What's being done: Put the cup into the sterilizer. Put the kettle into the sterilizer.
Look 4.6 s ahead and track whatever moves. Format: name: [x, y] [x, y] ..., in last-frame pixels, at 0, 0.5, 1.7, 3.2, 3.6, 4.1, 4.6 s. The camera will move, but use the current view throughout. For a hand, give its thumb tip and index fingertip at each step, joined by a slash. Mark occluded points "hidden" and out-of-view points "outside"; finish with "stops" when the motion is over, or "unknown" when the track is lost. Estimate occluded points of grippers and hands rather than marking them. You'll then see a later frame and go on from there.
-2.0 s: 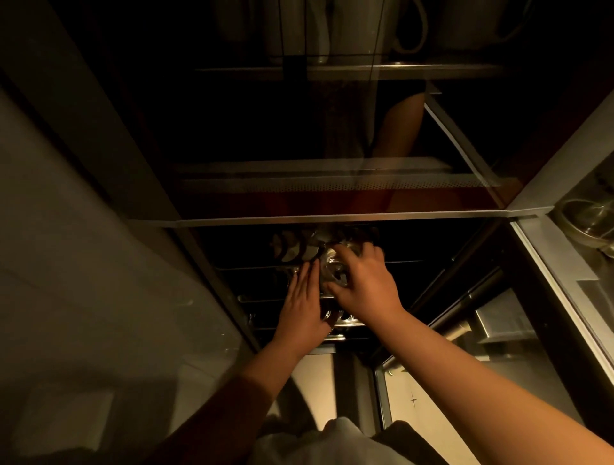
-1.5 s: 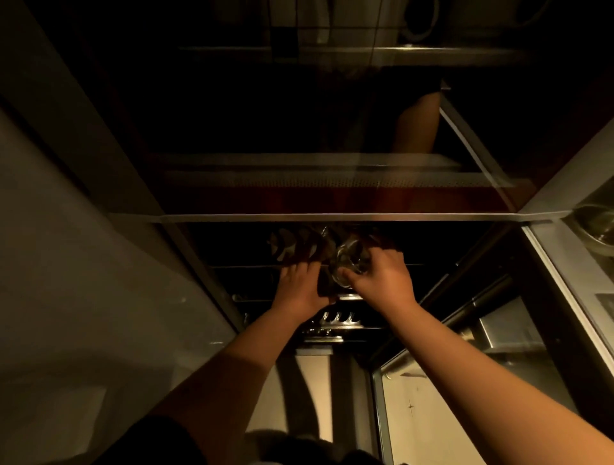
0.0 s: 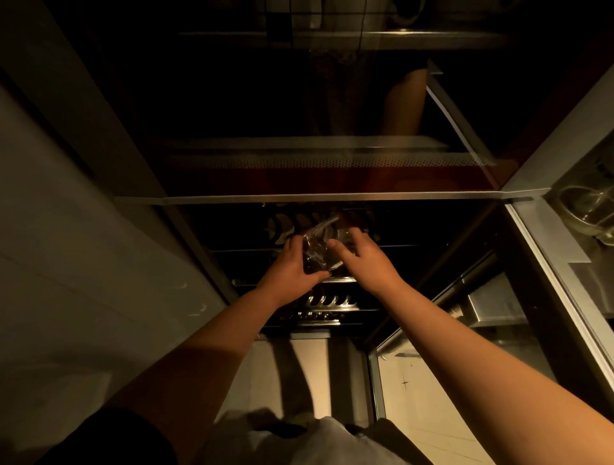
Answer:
clear glass cup: [324, 245] [313, 240] [287, 225] [309, 227] [315, 222] hidden hidden
left hand: [328, 271]/[310, 235] [317, 267]/[296, 231] [290, 237]/[288, 226] [310, 231]/[304, 227] [322, 245]/[322, 230] [412, 248]/[422, 204] outside
right hand: [329, 240]/[335, 233] [324, 240]/[330, 236] [305, 272]/[286, 233] [319, 257]/[318, 255] [331, 265]/[327, 235] [441, 262]/[428, 208] [592, 251]/outside

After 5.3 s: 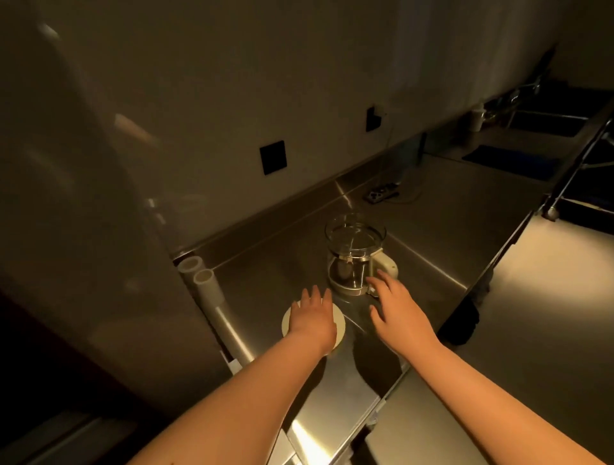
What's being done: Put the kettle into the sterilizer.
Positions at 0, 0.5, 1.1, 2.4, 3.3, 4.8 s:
glass kettle with cream handle: [352, 255] [352, 255] [354, 255] [378, 298] [391, 366] outside
round cream kettle lid: [314, 326] [314, 324] [315, 326] [314, 265] [402, 351] hidden
left hand: [330, 322]/[327, 283] [319, 329]/[325, 296] [312, 335]/[320, 310] [320, 286]/[323, 245] [387, 330]/[428, 280] outside
right hand: [368, 305]/[366, 272] [377, 288]/[379, 255] [381, 288]/[379, 252] [406, 316]/[408, 270] [480, 443]/[500, 402] unknown

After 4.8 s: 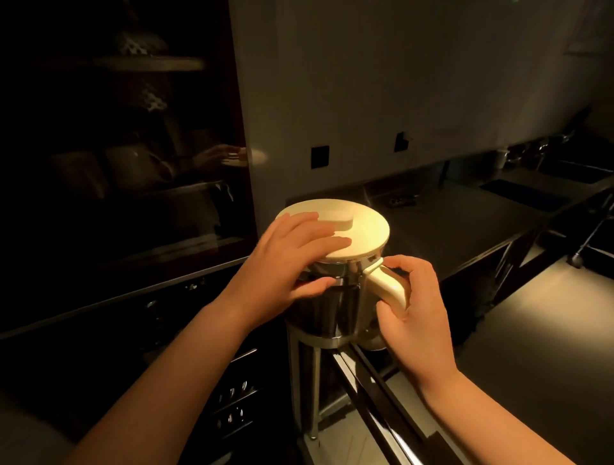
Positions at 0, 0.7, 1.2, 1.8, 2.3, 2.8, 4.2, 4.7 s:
glass kettle with cream handle: [331, 292] [317, 296] [309, 294] [302, 292] [278, 290] [73, 339] outside hidden
round cream kettle lid: [333, 226] [322, 232] [310, 230] [298, 229] [279, 225] [50, 234] hidden hidden
dark glass sterilizer door with red trim: [125, 134] [125, 134] [125, 134] [125, 134] [125, 134] [125, 134] [125, 134] outside
left hand: [333, 274]/[346, 235] [373, 363]/[329, 281] [352, 345]/[312, 286] [285, 314]/[285, 275] [229, 301]/[254, 295] outside/[32, 353] unknown
right hand: [375, 302]/[381, 262] [338, 317]/[368, 269] [331, 295]/[338, 245] [304, 289]/[297, 245] [269, 284]/[263, 242] [42, 316]/outside outside outside

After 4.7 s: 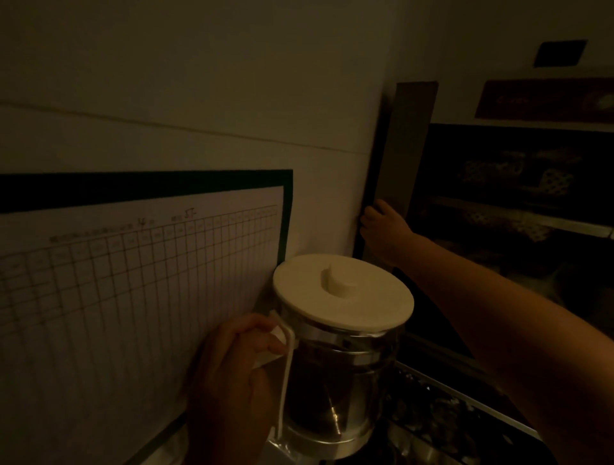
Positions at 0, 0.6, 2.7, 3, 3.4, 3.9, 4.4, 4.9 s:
glass kettle with cream handle: [336, 376] [304, 415] hidden outside outside outside outside outside
round cream kettle lid: [342, 290] [320, 316] hidden [202, 309] [231, 282] [350, 288] [432, 343] outside
dark glass sterilizer door with red trim: [504, 244] [509, 246] [518, 242] [521, 238] [513, 195] outside outside outside
left hand: [263, 339]/[275, 343] [241, 363]/[255, 378] unknown
right hand: [368, 239]/[363, 223] [357, 242]/[349, 234] [330, 217]/[321, 165] [314, 142]/[323, 101] [349, 117]/[398, 49] outside [428, 276]/[440, 231] outside

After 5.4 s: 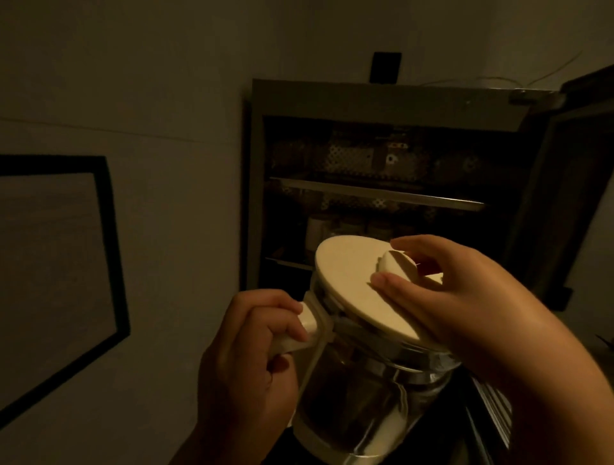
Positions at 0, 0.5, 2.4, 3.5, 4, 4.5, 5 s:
glass kettle with cream handle: [369, 379] [324, 248] [333, 205] [346, 219] [340, 209] [346, 175] [336, 150]
round cream kettle lid: [389, 283] [341, 192] hidden hidden hidden hidden hidden
left hand: [274, 343]/[299, 327] [269, 232]/[282, 213] [287, 190]/[302, 170] unknown
right hand: [370, 279]/[374, 229] [326, 185]/[338, 168] [424, 195]/[436, 191] [358, 174]/[349, 164] [371, 164]/[370, 149] [396, 163]/[402, 148] [379, 172]/[386, 159]

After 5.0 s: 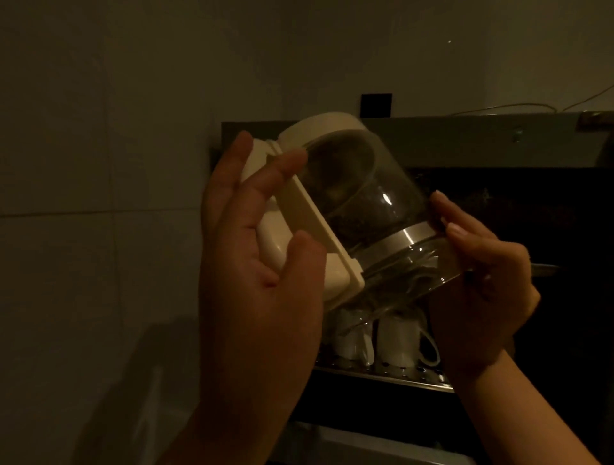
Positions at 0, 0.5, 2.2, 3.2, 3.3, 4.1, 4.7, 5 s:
glass kettle with cream handle: [360, 216] [387, 187] [307, 278] [286, 343] [287, 341] [289, 319] [302, 308] [303, 307]
left hand: [310, 234]/[323, 156] [369, 224]/[407, 162] [289, 337]/[302, 266] [286, 408]/[292, 377] [287, 402]/[297, 372] [281, 351]/[287, 313] [298, 334]/[305, 297] [300, 330]/[308, 295]
right hand: [427, 241]/[447, 224] [415, 246]/[443, 199] [331, 320]/[359, 280] [307, 375]/[325, 346] [311, 372]/[325, 345] [311, 371]/[316, 316] [306, 362]/[331, 310] [313, 353]/[329, 305]

